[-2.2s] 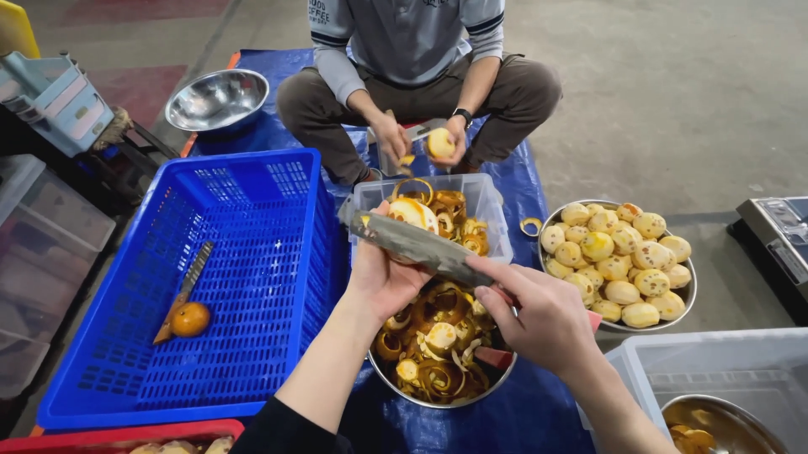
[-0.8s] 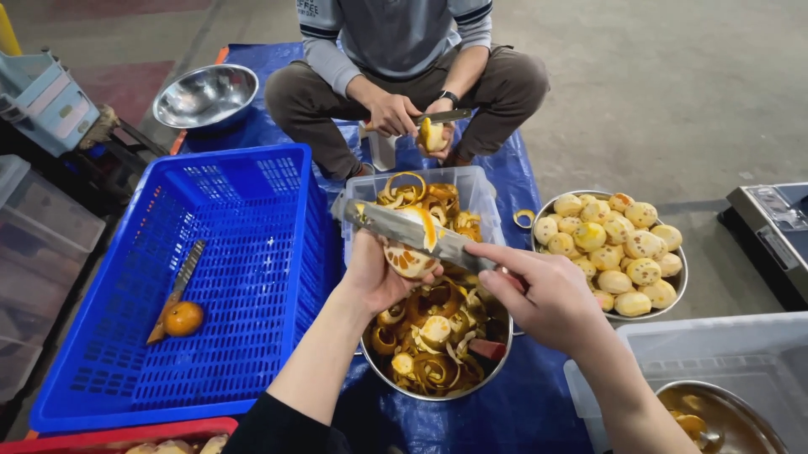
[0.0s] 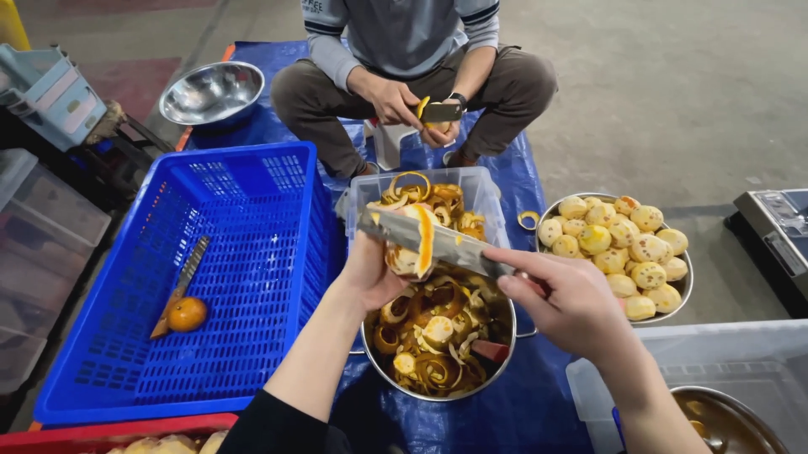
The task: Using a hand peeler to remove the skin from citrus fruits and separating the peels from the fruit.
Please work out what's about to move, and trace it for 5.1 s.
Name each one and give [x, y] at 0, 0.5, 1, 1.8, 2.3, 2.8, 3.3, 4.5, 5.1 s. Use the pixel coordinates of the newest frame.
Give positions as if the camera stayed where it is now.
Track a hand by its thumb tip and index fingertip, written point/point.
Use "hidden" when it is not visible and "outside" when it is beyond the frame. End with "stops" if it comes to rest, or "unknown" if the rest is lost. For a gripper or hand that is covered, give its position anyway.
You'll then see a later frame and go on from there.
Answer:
large knife with red handle: [454, 248] [450, 251] [455, 251] [452, 247] [465, 240] [479, 232] [483, 277] [444, 252] [431, 253]
pale, mostly peeled orange: [412, 243] [411, 218] [412, 241] [422, 242] [432, 255] [393, 234] [393, 233] [402, 236] [418, 231]
left hand: [397, 196]/[424, 212] [393, 195]/[419, 204] [405, 203]/[427, 207] [406, 204]/[430, 199] [424, 229]/[435, 217] [372, 199]/[408, 213] [370, 204]/[398, 215] [379, 207]/[410, 227] [392, 202]/[417, 219]
right hand: [506, 282]/[491, 255] [485, 286]/[478, 254] [497, 284]/[485, 257] [494, 279]/[480, 252] [495, 266]/[478, 244] [503, 265]/[497, 236] [521, 294]/[512, 286] [483, 287]/[468, 256] [461, 276]/[451, 251]

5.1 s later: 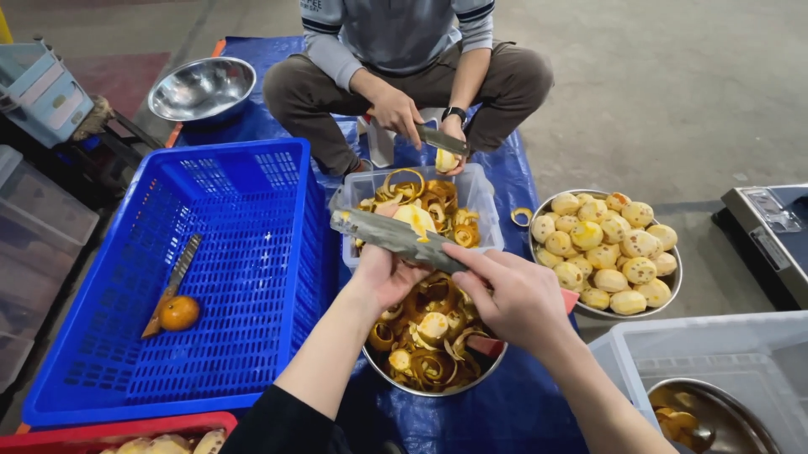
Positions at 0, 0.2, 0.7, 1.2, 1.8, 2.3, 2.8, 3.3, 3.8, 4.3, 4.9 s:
large knife with red handle: [427, 248] [434, 244] [434, 239] [442, 232] [459, 235] [430, 246] [431, 249] [442, 202] [462, 234] [460, 234] [456, 267]
pale, mostly peeled orange: [413, 227] [407, 220] [418, 223] [429, 237] [389, 222] [388, 214] [392, 212] [438, 242] [400, 234] [401, 230] [393, 225]
left hand: [387, 199]/[412, 215] [391, 198]/[417, 211] [402, 210]/[418, 214] [418, 226]/[426, 230] [365, 195]/[401, 204] [359, 188]/[392, 198] [367, 194]/[400, 197] [414, 205]/[432, 215] [372, 211]/[416, 226] [374, 197]/[422, 219] [366, 194]/[412, 210]
right hand: [457, 272]/[447, 247] [470, 271]/[457, 242] [468, 268]/[452, 238] [474, 263]/[459, 236] [486, 262]/[474, 227] [464, 279]/[451, 244] [464, 279]/[452, 246] [473, 247]/[461, 209] [484, 252]/[476, 239] [477, 261]/[479, 221] [466, 285]/[465, 241]

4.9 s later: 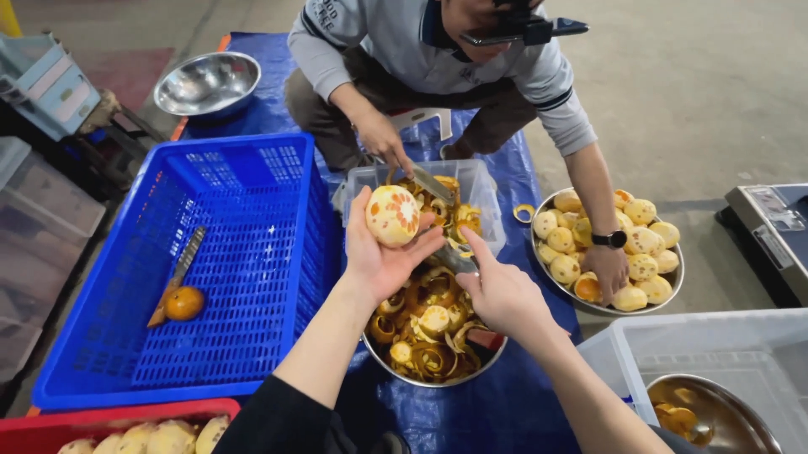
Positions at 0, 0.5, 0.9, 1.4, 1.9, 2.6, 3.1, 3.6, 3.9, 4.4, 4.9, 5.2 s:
large knife with red handle: [454, 259] [461, 265] [473, 266] [465, 267] [475, 257] [478, 267] [476, 270] [474, 266] [472, 258] [495, 210] [447, 238] [447, 243]
pale, mostly peeled orange: [393, 216] [322, 217] [131, 446] hidden hidden hidden hidden hidden hidden hidden hidden hidden
orange with bright skin: [184, 303] [184, 303] [184, 303] [184, 303] [187, 304] [190, 305] [207, 306] [224, 307] [261, 252] [422, 203] [412, 214] [407, 213]
left hand: [366, 185]/[412, 202] [298, 180]/[334, 202] [151, 407]/[141, 404] [190, 343]/[151, 297] [219, 290]/[200, 267] [216, 317]/[179, 281] unknown
right hand: [464, 276]/[463, 232] [474, 281]/[471, 235] [498, 280]/[493, 233] [482, 286]/[482, 235] [491, 279]/[490, 228] [492, 288]/[491, 240] [494, 294]/[494, 245] [491, 288]/[492, 239] [484, 281]/[487, 233] [498, 241]/[494, 213] [481, 270]/[466, 249] [487, 276]/[477, 245]

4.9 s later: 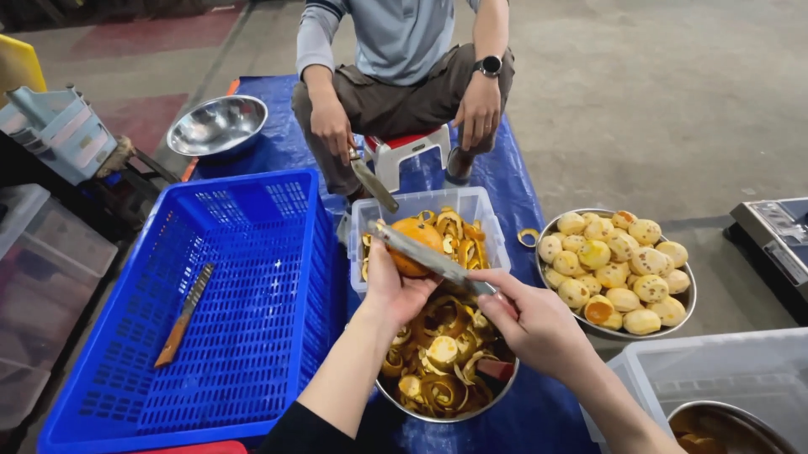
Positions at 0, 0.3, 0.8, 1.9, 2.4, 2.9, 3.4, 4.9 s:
large knife with red handle: [449, 270] [450, 274] [447, 268] [442, 251] [464, 258] [445, 261] [429, 276] [439, 259]
orange with bright skin: [414, 246] [410, 245] [420, 252] [427, 273] [413, 266] [403, 257] [392, 246] [372, 230]
left hand: [382, 226]/[418, 226] [380, 219]/[415, 220] [397, 214]/[428, 228] [417, 230]/[437, 251] [394, 231]/[419, 251] [373, 225]/[404, 240] [355, 234]/[394, 230] [364, 221]/[380, 214]
right hand: [484, 301]/[469, 280] [491, 306]/[479, 275] [477, 293]/[469, 257] [474, 275]/[452, 245] [487, 273]/[478, 255] [471, 298]/[463, 262] [461, 310]/[449, 281] [472, 297]/[457, 267]

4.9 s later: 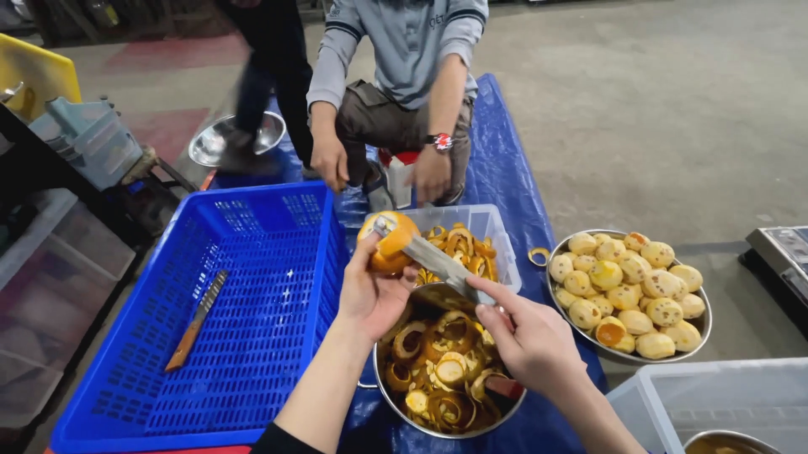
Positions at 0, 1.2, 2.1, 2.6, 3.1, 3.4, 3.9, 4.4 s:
large knife with red handle: [452, 271] [467, 268] [463, 268] [469, 273] [466, 272] [464, 275] [471, 275] [476, 269]
orange with bright skin: [388, 241] [409, 247] [401, 244] [400, 251] [391, 244] [402, 251] [409, 258] [409, 243]
left hand: [380, 231]/[396, 226] [401, 236]/[418, 244] [389, 239]/[408, 241] [375, 229]/[414, 241] [377, 233]/[398, 238] [376, 238]/[404, 237] [388, 244]/[418, 250] [399, 231]/[416, 237]
right hand: [484, 309]/[470, 279] [495, 310]/[482, 279] [497, 313]/[484, 282] [510, 310]/[494, 282] [505, 312]/[491, 282] [499, 310]/[487, 282] [508, 309]/[493, 283] [507, 303]/[492, 274]

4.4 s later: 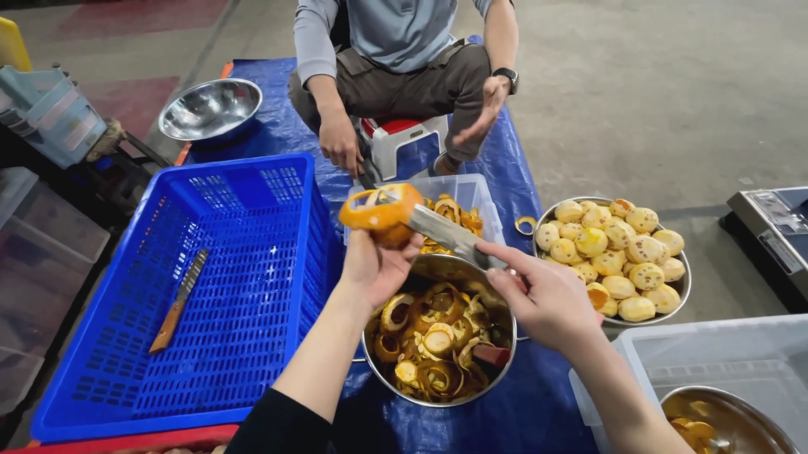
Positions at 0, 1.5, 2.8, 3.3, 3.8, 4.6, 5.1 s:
large knife with red handle: [462, 241] [494, 189] [446, 246] [444, 251] [454, 251] [443, 248] [443, 251]
orange with bright skin: [393, 217] [385, 230] [413, 240] [399, 224] [390, 236] [406, 235] [404, 228]
left hand: [382, 204]/[400, 210] [375, 211]/[391, 224] [394, 207]/[425, 225] [374, 192]/[408, 207] [374, 197]/[405, 215] [390, 201]/[418, 222] [384, 196]/[409, 218]
right hand: [494, 275]/[478, 246] [523, 248]/[509, 210] [475, 274]/[457, 241] [476, 284]/[462, 251] [489, 278]/[474, 249] [477, 275]/[462, 246] [477, 281]/[464, 250]

